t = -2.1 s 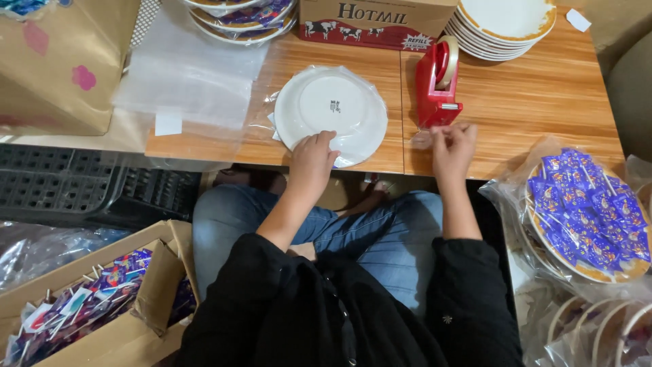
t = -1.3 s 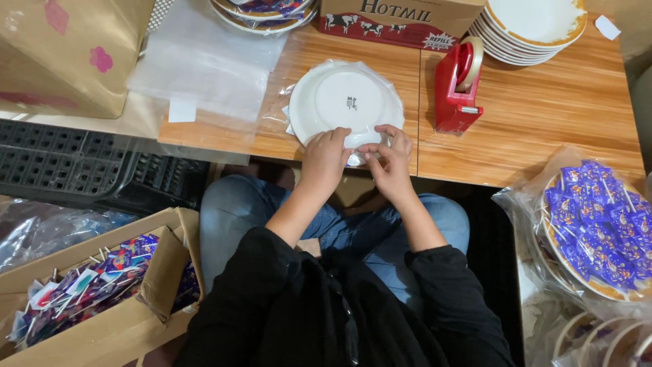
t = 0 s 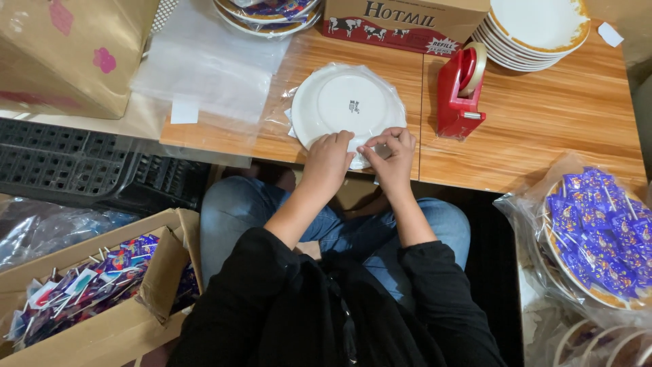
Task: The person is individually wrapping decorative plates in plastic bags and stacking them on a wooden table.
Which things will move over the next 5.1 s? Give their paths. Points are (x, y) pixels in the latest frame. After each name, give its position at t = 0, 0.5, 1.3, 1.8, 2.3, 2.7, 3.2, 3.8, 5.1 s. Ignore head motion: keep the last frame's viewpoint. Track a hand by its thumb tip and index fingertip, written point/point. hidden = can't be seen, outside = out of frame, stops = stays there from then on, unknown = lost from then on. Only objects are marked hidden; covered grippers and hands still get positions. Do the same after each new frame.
plastic-wrapped gold-rimmed plate of purple lollipops: (348, 115) (349, 115) (350, 104) (359, 97) (361, 116) (361, 123) (361, 122) stops
left hand: (352, 153)/(351, 137) (352, 154)/(352, 136) (269, 122)/(268, 117) (305, 121)/(296, 118) (347, 177)/(348, 162) (344, 203)/(342, 187) (347, 177)/(347, 170) (346, 175)/(349, 173) (355, 166)/(354, 154)
right hand: (358, 147)/(368, 145) (361, 139)/(378, 140) (385, 130)/(377, 111) (341, 153)/(338, 147) (345, 185)/(346, 169) (350, 195)/(350, 191) (356, 184)/(357, 185) (352, 182)/(354, 174) (362, 158)/(369, 160)

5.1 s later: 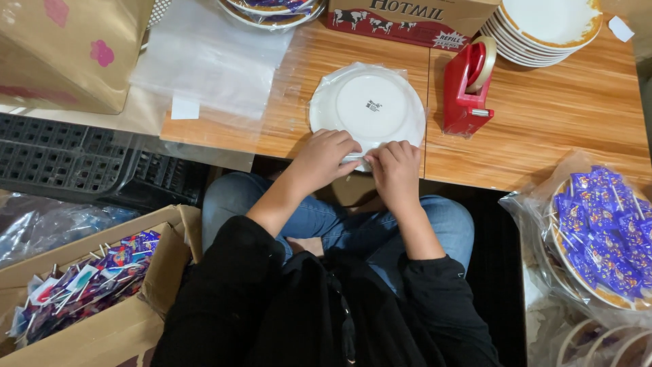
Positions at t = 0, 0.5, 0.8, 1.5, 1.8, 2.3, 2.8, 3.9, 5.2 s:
left hand: (358, 164)/(358, 152) (356, 163)/(354, 154) (360, 159)/(356, 154) (362, 151)/(366, 129) stops
right hand: (366, 156)/(372, 158) (371, 153)/(378, 158) (372, 152)/(380, 157) (373, 150)/(383, 155) (388, 150)/(398, 154) (482, 107)/(481, 107) (485, 101)/(481, 108) (481, 132)/(488, 135) (374, 156)/(373, 153)

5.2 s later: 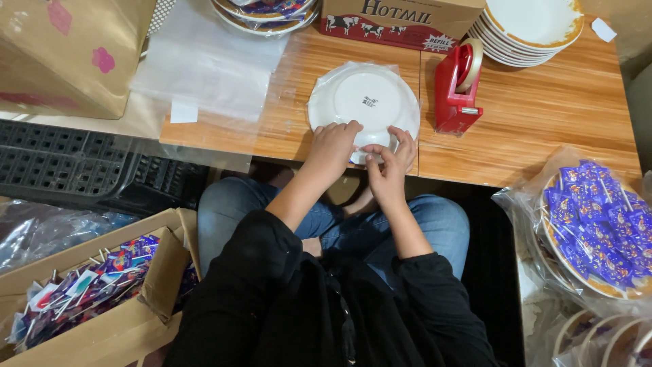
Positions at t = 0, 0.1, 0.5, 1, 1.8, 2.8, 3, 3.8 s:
plastic-wrapped gold-rimmed plate of purple lollipops: (364, 112) (363, 112) (364, 113) (364, 113) (364, 114) (383, 101) (364, 112) (213, 78)
left hand: (354, 146)/(358, 132) (355, 146)/(358, 132) (354, 147)/(358, 133) (354, 145)/(358, 134) (342, 143)/(344, 120) (325, 124)/(319, 103) (322, 133)/(305, 110) (177, 114)/(161, 90)
right hand: (368, 155)/(367, 151) (364, 154)/(367, 151) (362, 149)/(369, 149) (364, 141)/(375, 147) (351, 168)/(354, 130) (436, 119)/(419, 115) (412, 123)/(395, 121) (257, 85)/(261, 87)

